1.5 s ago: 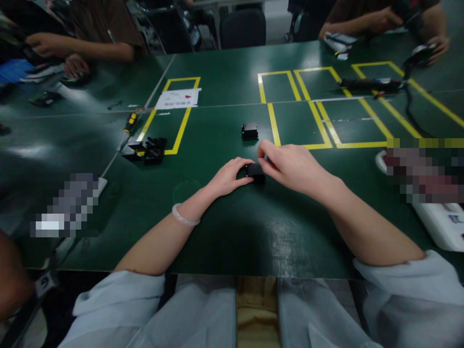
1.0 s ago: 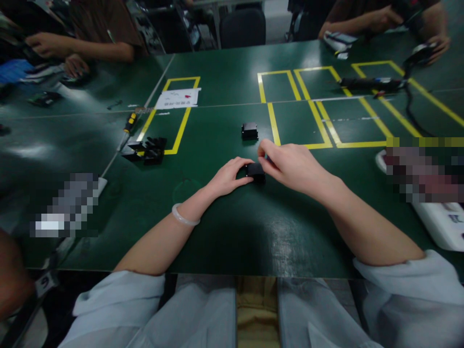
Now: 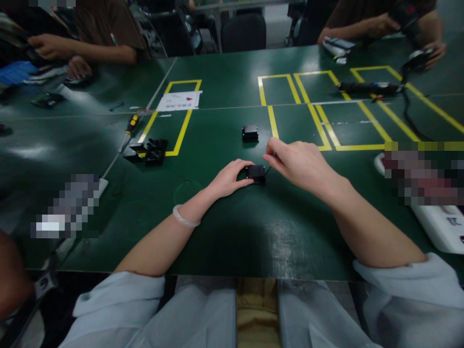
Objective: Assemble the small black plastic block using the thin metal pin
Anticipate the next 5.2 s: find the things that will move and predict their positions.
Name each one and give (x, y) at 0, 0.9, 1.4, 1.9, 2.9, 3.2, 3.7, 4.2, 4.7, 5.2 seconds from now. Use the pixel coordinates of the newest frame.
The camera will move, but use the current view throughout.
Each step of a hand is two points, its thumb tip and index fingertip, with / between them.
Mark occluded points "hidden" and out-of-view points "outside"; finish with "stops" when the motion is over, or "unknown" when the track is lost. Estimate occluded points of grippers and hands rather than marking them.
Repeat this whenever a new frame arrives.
right hand: (268, 156)/(270, 153) (267, 156)/(270, 155) (267, 155)/(268, 155) (265, 157)/(268, 158) stops

